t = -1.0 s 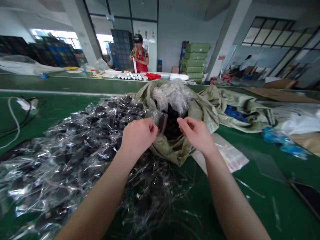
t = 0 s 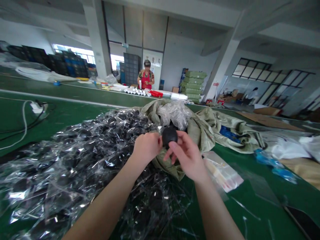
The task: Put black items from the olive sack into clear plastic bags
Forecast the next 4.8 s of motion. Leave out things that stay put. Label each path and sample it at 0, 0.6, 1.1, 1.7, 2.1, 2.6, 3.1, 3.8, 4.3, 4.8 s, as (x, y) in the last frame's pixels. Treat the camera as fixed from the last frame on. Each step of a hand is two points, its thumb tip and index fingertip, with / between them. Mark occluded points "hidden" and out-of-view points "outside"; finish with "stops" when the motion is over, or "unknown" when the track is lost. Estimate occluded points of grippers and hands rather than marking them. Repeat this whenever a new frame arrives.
clear plastic bag: (161, 135) (163, 141) (166, 141) (169, 141) (171, 142) (171, 143) (174, 145) (172, 147) (174, 149) (172, 151)
black oval item: (170, 137) (171, 143) (173, 142) (173, 141) (172, 139) (172, 139) (174, 142) (172, 148) (173, 153) (170, 156)
left hand: (158, 139)/(156, 143) (162, 137)/(158, 145) (165, 139)/(162, 146) (167, 138)/(165, 147) (167, 137)/(164, 146) (167, 136)/(164, 147) (168, 138)/(164, 149) (165, 135)/(161, 146) (168, 144)/(164, 153) (168, 143)/(173, 142)
right hand: (172, 141)/(171, 134) (171, 148)/(169, 138) (170, 146)/(172, 138) (170, 147)/(169, 136) (173, 146)/(176, 129) (175, 142)/(177, 130) (182, 136)/(184, 133) (180, 137)/(181, 133) stops

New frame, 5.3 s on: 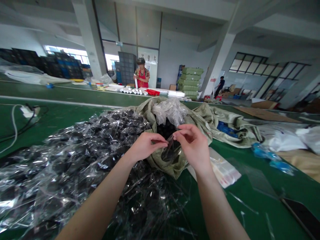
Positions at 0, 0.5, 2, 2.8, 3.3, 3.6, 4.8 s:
clear plastic bag: (171, 149) (161, 134) (165, 142) (159, 143) (154, 152) (158, 152) (160, 142)
black oval item: (168, 153) (156, 141) (168, 150) (162, 151) (158, 158) (160, 155) (162, 152)
left hand: (167, 145)/(168, 145) (154, 127)/(155, 131) (157, 126)/(157, 129) (152, 124)/(151, 127) (159, 134)/(157, 132) (160, 136)/(163, 136) (135, 117)/(136, 119)
right hand: (177, 132)/(178, 128) (180, 130)/(177, 130) (173, 132)/(173, 135) (169, 131)/(167, 135) (160, 137)/(158, 139) (163, 137)/(161, 139) (173, 132)/(171, 134)

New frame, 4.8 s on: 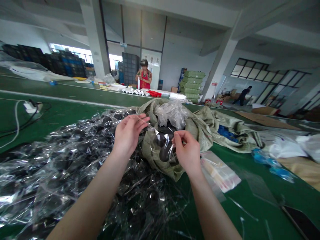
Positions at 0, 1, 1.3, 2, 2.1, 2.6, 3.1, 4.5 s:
clear plastic bag: (163, 144) (175, 140) (174, 140) (171, 139) (169, 137) (168, 139) (168, 136) (169, 140)
black oval item: (165, 154) (177, 148) (176, 149) (171, 146) (170, 145) (170, 147) (172, 144) (173, 143)
left hand: (139, 118)/(140, 120) (155, 139)/(164, 135) (151, 142)/(155, 145) (164, 131)/(164, 135) (161, 128)/(161, 132) (160, 128)/(161, 132) (162, 128)/(162, 132) (161, 134)/(162, 133)
right hand: (176, 134)/(173, 136) (192, 128)/(190, 131) (193, 128)/(190, 130) (192, 126)/(187, 128) (186, 129)/(182, 131) (173, 136)/(172, 140) (177, 132)/(176, 133) (182, 135)/(179, 133)

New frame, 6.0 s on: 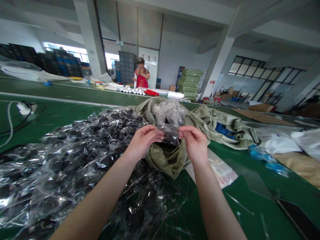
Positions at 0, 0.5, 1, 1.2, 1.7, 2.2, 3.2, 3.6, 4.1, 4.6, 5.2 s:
clear plastic bag: (169, 135) (170, 135) (170, 135) (170, 135) (170, 134) (166, 129) (165, 128) (165, 129) (167, 129) (166, 131) (140, 118)
black oval item: (170, 139) (171, 140) (171, 139) (171, 139) (171, 138) (169, 132) (169, 131) (169, 132) (170, 132) (169, 134) (141, 121)
left hand: (162, 131)/(160, 133) (161, 132)/(163, 135) (163, 135)/(164, 135) (164, 136)/(165, 136) (166, 138)/(165, 136) (161, 133)/(158, 133) (161, 133)/(157, 134) (161, 133)/(158, 134) (162, 133)/(159, 134) (168, 140)/(162, 132) (143, 118)/(135, 115)
right hand: (184, 130)/(180, 129) (185, 131)/(180, 132) (184, 131)/(178, 133) (185, 130)/(180, 132) (184, 130)/(180, 132) (176, 134)/(175, 135) (179, 131)/(179, 132) (179, 132)/(176, 130) (178, 132)/(177, 130) (173, 135)/(178, 128) (188, 130)/(189, 129)

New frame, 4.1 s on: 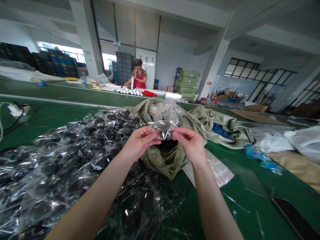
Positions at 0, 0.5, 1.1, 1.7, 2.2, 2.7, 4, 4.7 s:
clear plastic bag: (163, 129) (162, 131) (136, 119) (139, 119) hidden hidden hidden hidden
black oval item: (166, 133) (165, 135) (137, 122) hidden hidden hidden hidden hidden
clear plastic bag: hidden hidden hidden hidden (210, 179) (200, 174) (206, 163) (159, 137)
left hand: (158, 134)/(155, 135) (164, 141)/(158, 133) (139, 119)/(131, 116) (149, 109)/(142, 108) (175, 148)/(174, 146) (176, 180)/(174, 182) (169, 156)/(169, 158) (152, 147)/(155, 150)
right hand: (173, 133)/(173, 131) (169, 135)/(174, 129) (184, 131)/(185, 129) (208, 128)/(208, 128) (195, 155)/(200, 157) (198, 182)/(196, 180) (212, 163)/(210, 165) (176, 141)/(179, 140)

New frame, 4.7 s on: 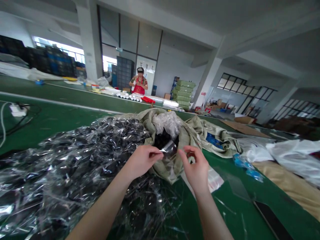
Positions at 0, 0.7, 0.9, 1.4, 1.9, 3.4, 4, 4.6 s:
clear plastic bag: (169, 149) (163, 158) (163, 162) (164, 156) (161, 149) (148, 148) (157, 154) (174, 155)
black oval item: hidden hidden hidden hidden hidden (156, 144) (167, 144) (180, 141)
left hand: (162, 156)/(163, 158) (160, 159)/(163, 157) (158, 158)/(161, 162) (156, 154)/(155, 157) (149, 149)/(147, 156) (146, 146)/(145, 150) (153, 149)/(155, 153) (162, 194)/(159, 195)
right hand: (181, 152)/(182, 151) (160, 155)/(155, 162) (160, 156)/(155, 164) (165, 154)/(168, 167) (162, 163)/(169, 179) (156, 154)/(158, 141) (166, 150)/(167, 145) (180, 147)/(180, 143)

